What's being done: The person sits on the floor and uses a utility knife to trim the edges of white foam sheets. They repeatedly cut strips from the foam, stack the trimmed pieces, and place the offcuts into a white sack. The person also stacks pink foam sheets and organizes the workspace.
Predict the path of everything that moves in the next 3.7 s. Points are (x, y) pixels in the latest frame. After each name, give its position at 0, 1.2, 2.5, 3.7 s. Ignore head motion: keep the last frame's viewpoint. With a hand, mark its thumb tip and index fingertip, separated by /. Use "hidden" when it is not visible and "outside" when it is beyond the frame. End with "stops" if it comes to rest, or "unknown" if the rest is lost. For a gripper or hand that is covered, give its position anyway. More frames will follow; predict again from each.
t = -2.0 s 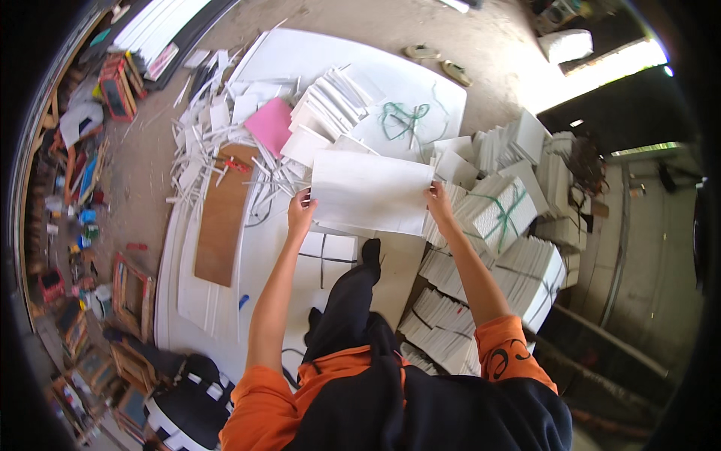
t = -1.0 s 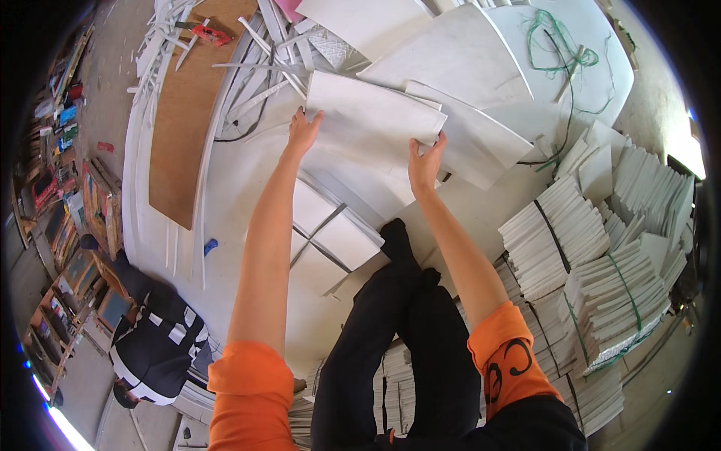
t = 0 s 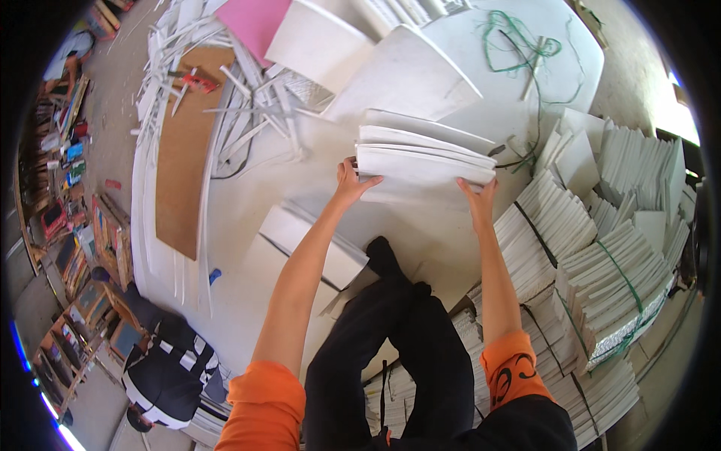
white foam sheet: (422, 175) (439, 157) (453, 133) hidden
small stack of white foam sheets: (424, 158) (456, 176) (451, 135) (450, 140)
white foam sheet: (434, 127) (443, 111) hidden hidden
white foam sheet: (403, 79) (403, 79) (301, 88) (452, 130)
left hand: (381, 180)/(354, 160) (399, 158)/(350, 131) (306, 122)/(283, 126) (416, 142)/(378, 130)
right hand: (460, 179)/(488, 166) (481, 157)/(512, 121) (370, 81)/(393, 65) (502, 131)/(522, 122)

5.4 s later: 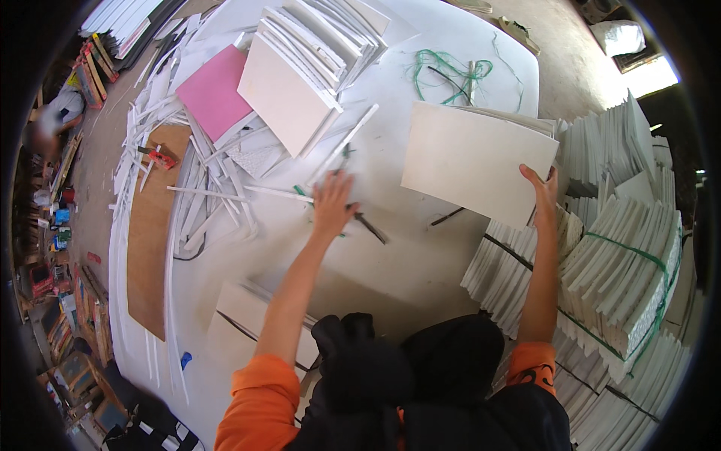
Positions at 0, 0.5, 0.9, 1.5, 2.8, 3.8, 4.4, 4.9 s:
small stack of white foam sheets: (482, 162) (381, 186) stops
white foam sheet: (479, 162) (380, 183) (377, 193) stops
stack of white foam sheets: (287, 92) (287, 92) (287, 92) (278, 83) (344, 152) (376, 176) (328, 115) (359, 110)
black tying strap: (370, 227) (297, 222) stops
left hand: (357, 206)/(348, 178) (333, 186)/(315, 169) (281, 157)/(266, 158) (290, 112)/(272, 118) (312, 208)/(301, 159) (329, 180)/(329, 178) (285, 152)/(305, 137) (220, 181)/(260, 147)
right hand: (521, 167)/(538, 162) (419, 163)/(431, 159) (362, 110)/(392, 79) (286, 92)/(316, 43) (386, 206)/(416, 133) (402, 151)/(411, 143) (461, 132)/(423, 116) (458, 136)/(440, 123)

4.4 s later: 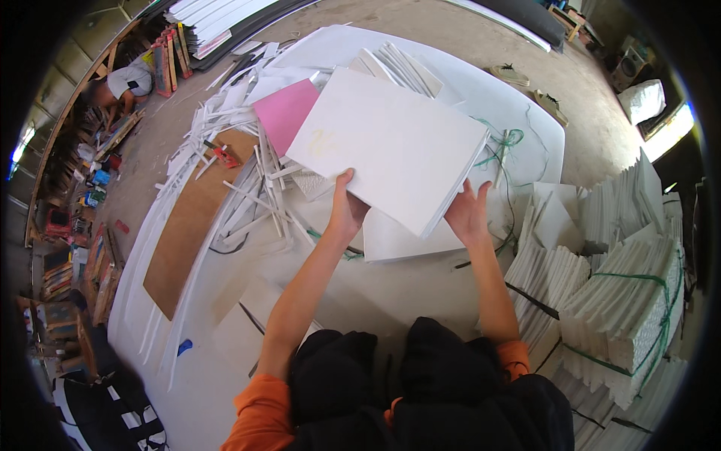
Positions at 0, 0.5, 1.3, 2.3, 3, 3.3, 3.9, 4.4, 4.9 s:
stack of white foam sheets: (389, 149) (412, 151) (419, 209) (430, 190) stops
thick stack of white foam sheets: (397, 68) (397, 68) (397, 68) (397, 68) (370, 74) (358, 80) (367, 88) (384, 89) (394, 40)
left hand: (351, 170)/(366, 165) (292, 178)/(326, 165) (342, 206)/(362, 208) (330, 126)/(324, 135) (358, 98)/(367, 107) unknown
right hand: (489, 178)/(460, 165) (486, 181)/(473, 172) (488, 185)/(472, 193) (507, 136)/(512, 134) (386, 112)/(412, 79) (373, 113)/(396, 79) (394, 120)/(414, 94) (421, 128)/(439, 104) (447, 73)/(468, 57)

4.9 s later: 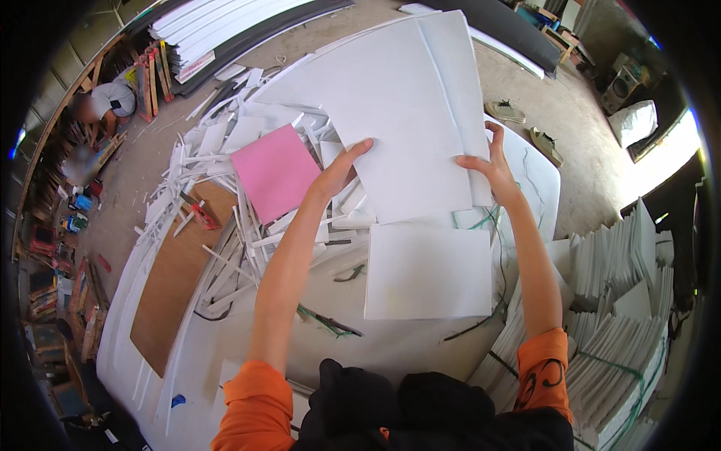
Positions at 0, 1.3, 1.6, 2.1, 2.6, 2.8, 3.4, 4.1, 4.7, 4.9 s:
thick stack of white foam sheets: (400, 118) (440, 238) (440, 238) (456, 218) (462, 235) (460, 261) (450, 262) (447, 270) stops
left hand: (368, 139)/(374, 137) (422, 248)/(384, 235) (427, 245)/(385, 233) (451, 288)/(391, 236) (367, 196)/(378, 178) (364, 243)/(360, 221) (357, 241)/(371, 223) (403, 240)/(365, 184) (433, 284)/(423, 221) (423, 245)/(403, 164)
right hand: (458, 158)/(481, 127) (518, 279)/(501, 264) (498, 279)/(494, 277) (507, 285)/(489, 259) (526, 271)/(507, 257) (529, 268)/(510, 259) (520, 244)/(504, 237) (527, 236)/(532, 217) (475, 260)/(490, 225) (550, 246)/(564, 223)

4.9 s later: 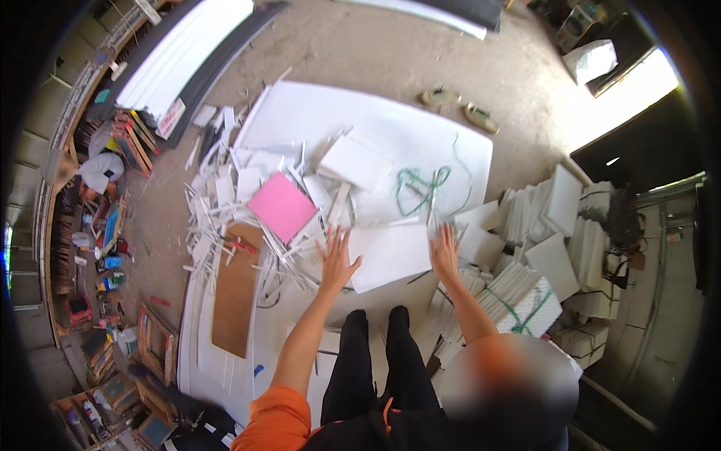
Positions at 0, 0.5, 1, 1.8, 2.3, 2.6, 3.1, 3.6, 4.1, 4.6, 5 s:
left hand: (361, 259)/(347, 231) (305, 326)/(280, 309) (424, 241)/(413, 202) (427, 147)/(408, 129) (407, 103)/(381, 100) (480, 203)/(471, 226) (461, 179)/(452, 197) (378, 171)/(366, 183) (334, 175)/(335, 184) (352, 169)/(353, 178) (368, 157)/(349, 171)
right hand: (431, 241)/(442, 225) (500, 368)/(501, 368) (510, 331)/(512, 325) (542, 206)/(545, 207) (531, 85)/(533, 86) (441, 30)/(440, 32) (385, 82)/(383, 86) (378, 128)/(385, 131) (346, 139)/(346, 139) (339, 133)/(338, 144) (352, 126)/(337, 123)

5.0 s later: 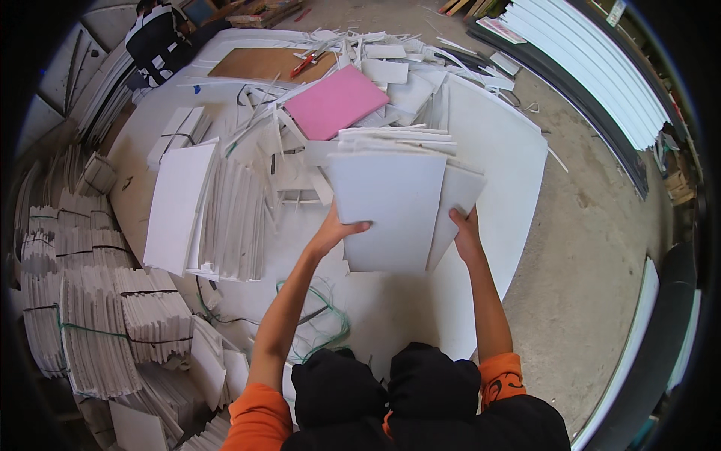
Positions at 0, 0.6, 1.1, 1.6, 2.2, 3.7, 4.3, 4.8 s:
stack of white foam sheets: (397, 205) (396, 210) (358, 172) (123, 116) (123, 209) (54, 161) (54, 161) hidden
left hand: (370, 228)/(356, 192) (368, 243)/(361, 206) (340, 208)/(323, 172) (156, 193)/(145, 150) (134, 219)/(148, 219) (154, 230)/(131, 213) (206, 346)/(142, 211) (598, 422)/(639, 380)
right hand: (447, 210)/(462, 191) (432, 239)/(439, 204) (401, 185)/(412, 155) (254, 71)/(266, 78) (183, 155)/(220, 159) (207, 165)/(195, 127) outside outside

